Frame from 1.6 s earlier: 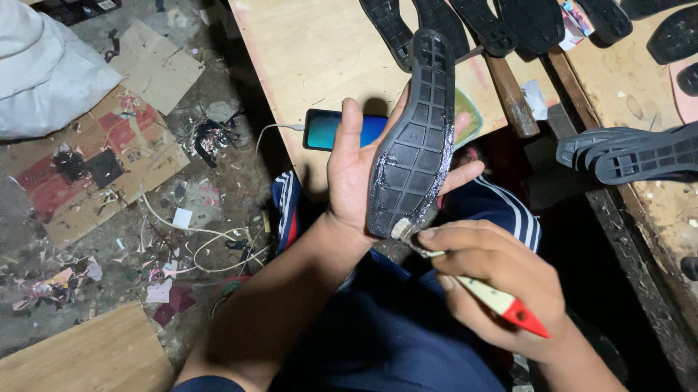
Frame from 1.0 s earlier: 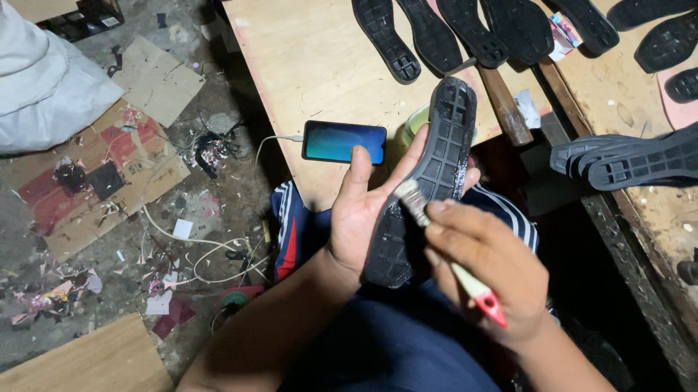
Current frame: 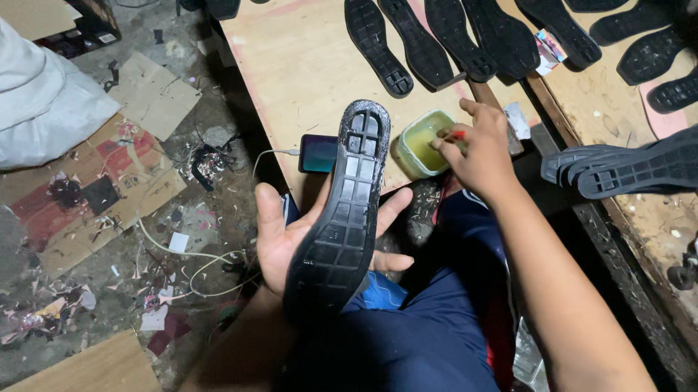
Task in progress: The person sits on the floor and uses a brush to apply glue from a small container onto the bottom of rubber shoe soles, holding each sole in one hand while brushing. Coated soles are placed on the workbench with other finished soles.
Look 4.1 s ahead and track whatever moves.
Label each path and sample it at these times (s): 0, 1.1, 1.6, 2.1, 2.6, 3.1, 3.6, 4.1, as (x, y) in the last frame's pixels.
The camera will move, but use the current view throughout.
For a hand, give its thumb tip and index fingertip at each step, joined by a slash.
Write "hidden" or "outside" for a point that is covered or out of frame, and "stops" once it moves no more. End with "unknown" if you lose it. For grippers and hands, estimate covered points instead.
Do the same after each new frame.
cream glue brush with red tip: (450, 137) (477, 192) (444, 257) (467, 237) (436, 265) (430, 273) (490, 204) (510, 177)
black rubber shoe sole: (347, 209) (391, 220) (387, 207) (394, 228) (390, 216) (390, 211) (385, 236) (392, 240)
left hand: (257, 186)/(358, 148) (338, 196)/(401, 157) (331, 187)/(385, 150) (325, 200)/(409, 177) (330, 173)/(402, 159) (325, 172)/(400, 149) (323, 210)/(404, 186) (314, 237)/(401, 193)
right hand: (436, 144)/(444, 136) (466, 191)/(461, 181) (426, 255)/(427, 246) (443, 237)/(447, 226) (406, 265)/(414, 248) (405, 280)/(411, 264) (467, 197)/(474, 184) (490, 174)/(499, 166)

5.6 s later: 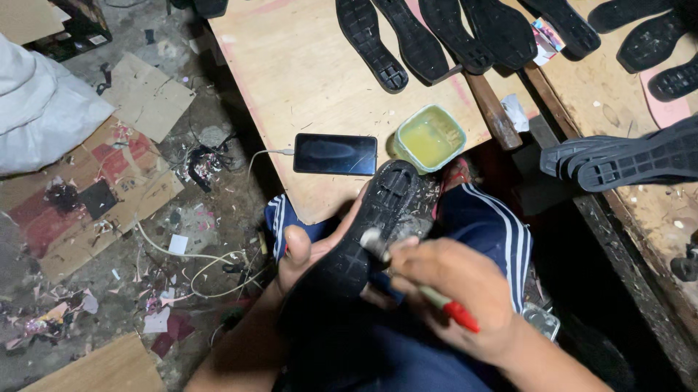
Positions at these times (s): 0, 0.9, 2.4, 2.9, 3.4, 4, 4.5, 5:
cream glue brush with red tip: (421, 285) (453, 134) (429, 282) (438, 232) (418, 287) (450, 305) (448, 302) (496, 228)
black rubber shoe sole: (358, 242) (339, 214) (382, 176) (402, 178) (389, 153) (370, 150) (366, 150) (374, 179)
left hand: (284, 234)/(380, 191) (268, 187)/(349, 157) (315, 143)/(385, 116) (337, 140)/(409, 116) (317, 125)/(389, 91) (292, 125)/(365, 81) (279, 140)/(352, 88) (291, 164)/(369, 124)
right hand: (400, 284)/(402, 263) (444, 141)/(447, 130) (404, 283)/(408, 271) (407, 235)/(414, 219) (393, 291)/(391, 274) (416, 291)/(420, 281) (419, 302)/(425, 285) (460, 227)/(466, 215)

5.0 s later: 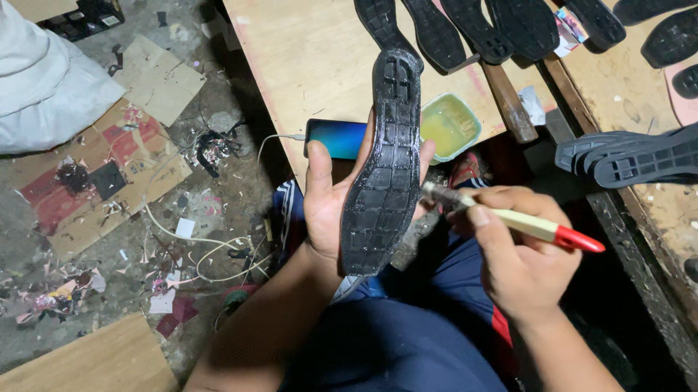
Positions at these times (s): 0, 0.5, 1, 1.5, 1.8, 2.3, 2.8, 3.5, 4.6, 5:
cream glue brush with red tip: (510, 218) (483, 313) (522, 196) (548, 183) (566, 168) (549, 171) (509, 231) (507, 230) (498, 219) (481, 129)
black rubber shoe sole: (387, 166) (373, 162) (394, 201) (400, 221) (399, 225) (380, 216) (339, 92) (344, 27) stops
black rubber shoe sole: hidden hidden hidden hidden hidden hidden (337, 274) (337, 274) (328, 284) (322, 292)
left hand: (305, 146)/(384, 110) (283, 158)/(371, 112) (311, 174)/(403, 151) (315, 194)/(412, 178) (317, 199)/(414, 185) (306, 193)/(389, 168) (303, 58)/(330, 60) (326, 2)/(345, 11) (341, 308)/(333, 251) (328, 310)/(320, 271)
right hand: (473, 216)/(480, 204) (449, 309)/(453, 296) (490, 195)/(502, 179) (511, 185)/(519, 171) (526, 164)/(533, 153) (532, 173)/(535, 160) (512, 229)/(503, 225) (510, 230)/(500, 222) (501, 215)/(488, 210) (471, 138)/(472, 127)

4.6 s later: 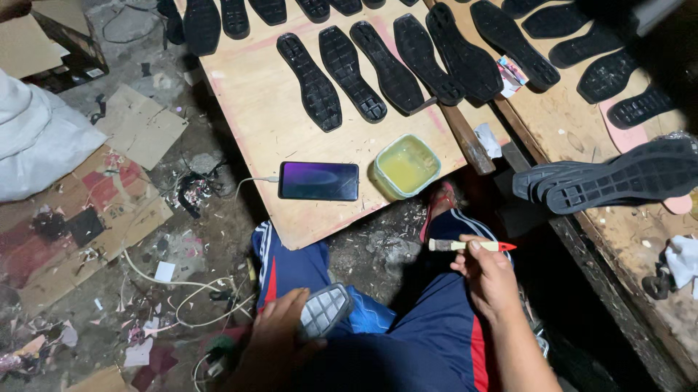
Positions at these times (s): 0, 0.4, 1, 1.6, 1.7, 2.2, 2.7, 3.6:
cream glue brush with red tip: (471, 246) (442, 165) (432, 160) (464, 208) (457, 232) (424, 272) (446, 240) (442, 255)
black rubber shoe sole: (305, 323) (300, 332) (240, 307) (330, 294) (342, 288) (351, 288) (351, 290) (342, 294)
left hand: (321, 348)/(311, 288) (308, 350)/(299, 310) (242, 309)/(247, 257) (329, 300)/(325, 221) (342, 301)/(338, 215) (355, 309)/(353, 214) (345, 316)/(361, 223) (336, 304)/(357, 223)
right hand: (473, 243)/(461, 238) (433, 173)/(433, 163) (425, 162)/(427, 153) (467, 202)/(459, 203) (462, 230)/(456, 224) (417, 264)/(416, 257) (434, 239)/(437, 231) (426, 260)/(431, 248)

